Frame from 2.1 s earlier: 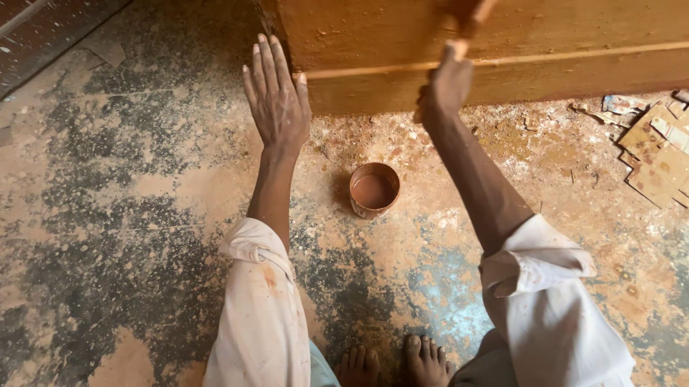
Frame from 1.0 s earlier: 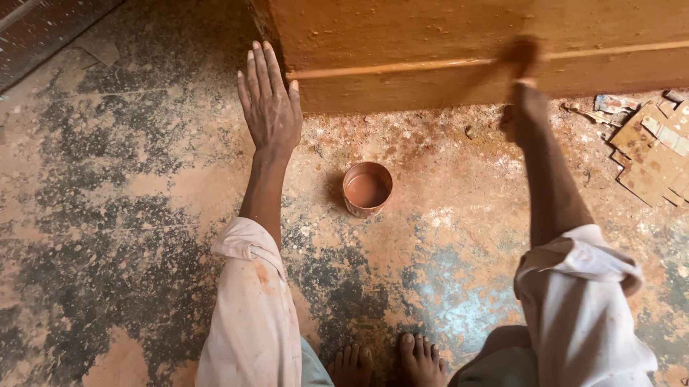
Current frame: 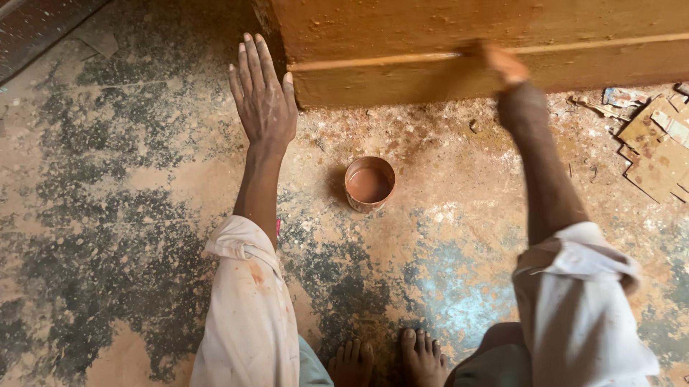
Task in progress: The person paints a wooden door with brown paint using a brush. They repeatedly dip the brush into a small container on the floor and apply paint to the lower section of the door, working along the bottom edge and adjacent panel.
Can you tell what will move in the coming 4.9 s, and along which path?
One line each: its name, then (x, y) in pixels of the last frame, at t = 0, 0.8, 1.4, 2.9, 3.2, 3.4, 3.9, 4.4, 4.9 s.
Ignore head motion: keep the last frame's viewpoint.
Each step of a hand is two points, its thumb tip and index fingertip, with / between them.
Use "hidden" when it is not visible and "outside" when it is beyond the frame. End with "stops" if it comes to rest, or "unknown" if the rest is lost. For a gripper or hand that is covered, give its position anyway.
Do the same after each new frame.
wooden-handled paintbrush: (510, 69) (343, 90) (641, 98) (499, 111) (402, 150) (394, 168) (373, 177) (359, 174) (363, 188)
left hand: (287, 74)/(257, 39) (293, 69)/(267, 36) (296, 76)/(269, 42) (304, 116)/(291, 98) (294, 115)/(284, 108) (293, 117)/(283, 108) (299, 120)/(287, 115) (301, 122)/(287, 116) (305, 130)/(292, 111)
right hand: (502, 94)/(510, 99) (365, 118)/(368, 104) (624, 117)/(629, 104) (517, 127)/(512, 115) (438, 150)/(429, 140) (414, 165)/(410, 158) (376, 179)/(395, 171) (364, 178)/(373, 169) (371, 184)/(373, 172)

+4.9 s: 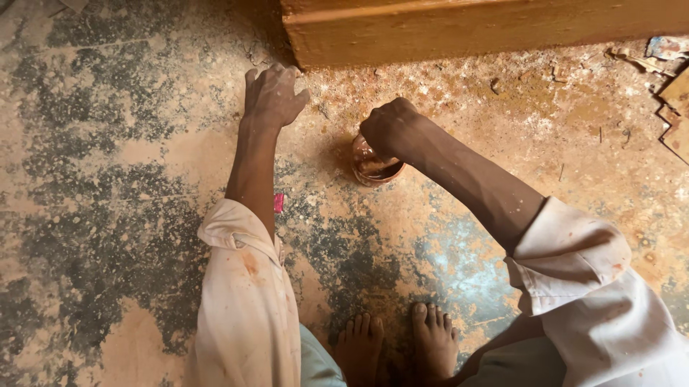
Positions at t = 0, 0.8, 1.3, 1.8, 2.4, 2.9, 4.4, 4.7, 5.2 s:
wooden-handled paintbrush: (372, 162) (368, 166) (383, 158) (429, 143) (437, 145) (435, 150) outside outside outside
left hand: (306, 96)/(290, 73) (311, 97)/(294, 83) (311, 98)/(294, 91) (309, 101)/(293, 91) (306, 101)/(290, 96) (307, 103)/(289, 98) (296, 2)/outside (285, 11)/outside (295, 20)/outside
right hand: (382, 158)/(384, 144) (384, 159)/(389, 149) (378, 167)/(405, 147) (465, 143)/(450, 133) (487, 144)/(463, 126) (479, 143)/(473, 127) outside outside (598, 30)/(590, 26)

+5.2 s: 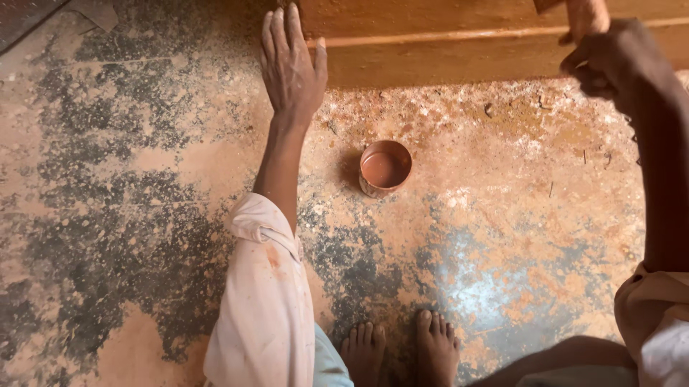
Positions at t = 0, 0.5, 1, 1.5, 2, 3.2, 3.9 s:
wooden-handled paintbrush: (586, 15) (526, 33) (477, 49) (473, 17) outside hidden hidden
left hand: (319, 36)/(288, 4) (311, 15)/outside (381, 5)/outside (364, 7)/outside (370, 18)/outside (338, 20)/outside (297, 9)/outside
right hand: (579, 54)/(572, 51) outside (473, 75)/(479, 85) outside outside outside outside/(378, 9)

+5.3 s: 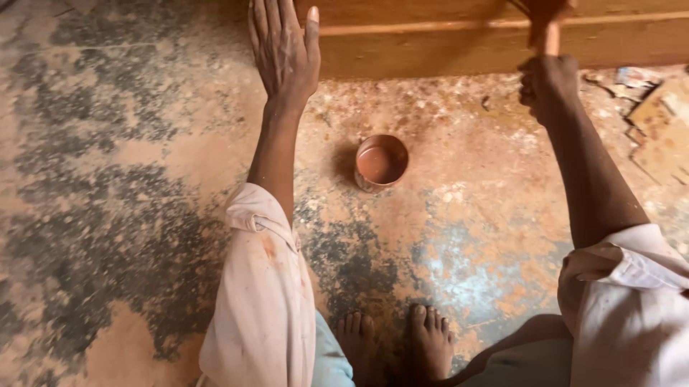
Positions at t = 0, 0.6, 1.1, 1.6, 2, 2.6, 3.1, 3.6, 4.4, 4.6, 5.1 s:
wooden-handled paintbrush: (548, 24) (503, 15) (297, 66) (617, 61) (438, 13) (456, 18) (549, 33) (332, 47) (431, 36) (324, 52) (606, 41)
left hand: (311, 15)/outside (301, 14)/outside (267, 22)/outside (316, 18)/outside (309, 29)/outside (287, 26)/outside (308, 22)/outside (274, 34)/outside (305, 37)/outside (282, 41)/(241, 6) (300, 39)/outside
right hand: (530, 60)/(522, 70) (476, 36)/(478, 50) (302, 98)/(317, 92) (578, 80)/(584, 83) (416, 53)/(433, 51) (442, 35)/(453, 38) (519, 54)/(528, 61) (337, 83)/(351, 79) (418, 74)/(424, 75) (339, 90)/(350, 78) (557, 63)/(556, 71)

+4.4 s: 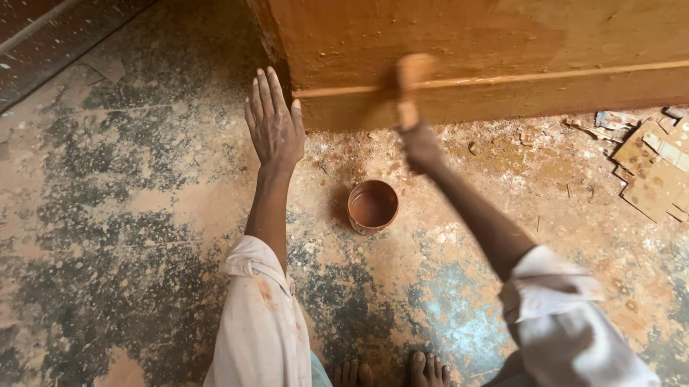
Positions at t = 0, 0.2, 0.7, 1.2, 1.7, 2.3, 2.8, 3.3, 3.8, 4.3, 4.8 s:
wooden-handled paintbrush: (408, 95) (312, 112) (565, 95) (354, 89) (524, 84) (385, 80) (471, 68) (548, 76) (502, 56) (370, 93) (507, 63)
left hand: (295, 101)/(268, 71) (275, 104)/(239, 79) (290, 102)/(255, 73) (296, 104)/(263, 74) (320, 105)/(293, 73) (323, 104)/(292, 71) (322, 98)/(295, 64) (330, 62)/(296, 33) (318, 100)/(289, 64) (328, 97)/(299, 63) (322, 99)/(293, 65)
right hand: (398, 127)/(406, 127) (325, 144)/(337, 133) (525, 114)/(526, 121) (351, 130)/(366, 119) (500, 105)/(503, 108) (381, 112)/(385, 125) (472, 82)/(450, 101) (531, 79)/(510, 76) (475, 81)/(460, 84) (389, 117)/(386, 125) (496, 94)/(486, 102)

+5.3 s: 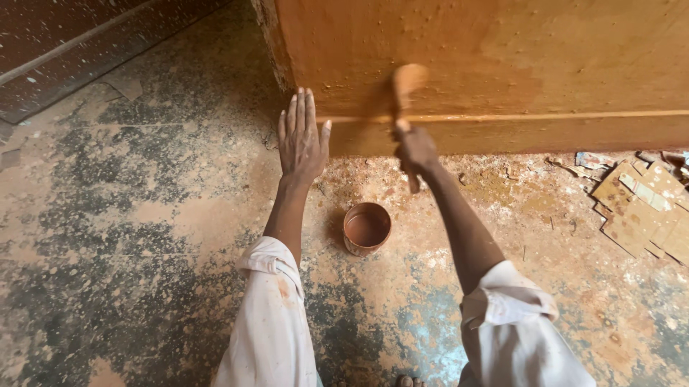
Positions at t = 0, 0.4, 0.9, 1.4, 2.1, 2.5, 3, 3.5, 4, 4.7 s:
wooden-handled paintbrush: (403, 104) (400, 103) (508, 116) (331, 124) (489, 100) (346, 120) (494, 109) (382, 106) (482, 101) (347, 127)
left hand: (327, 121)/(306, 90) (314, 126)/(291, 96) (327, 124)/(303, 93) (313, 137)/(282, 103) (339, 126)/(316, 91) (332, 130)/(308, 96) (335, 127)/(312, 92) (335, 121)/(311, 87) (325, 126)/(302, 91) (327, 128)/(302, 91)
right hand: (398, 129)/(393, 137) (404, 123)/(397, 134) (498, 127)/(486, 130) (341, 142)/(340, 149) (473, 120)/(462, 126) (356, 140)/(355, 143) (482, 126)/(469, 131) (386, 136)/(380, 144) (473, 120)/(456, 126) (362, 146)/(360, 151)

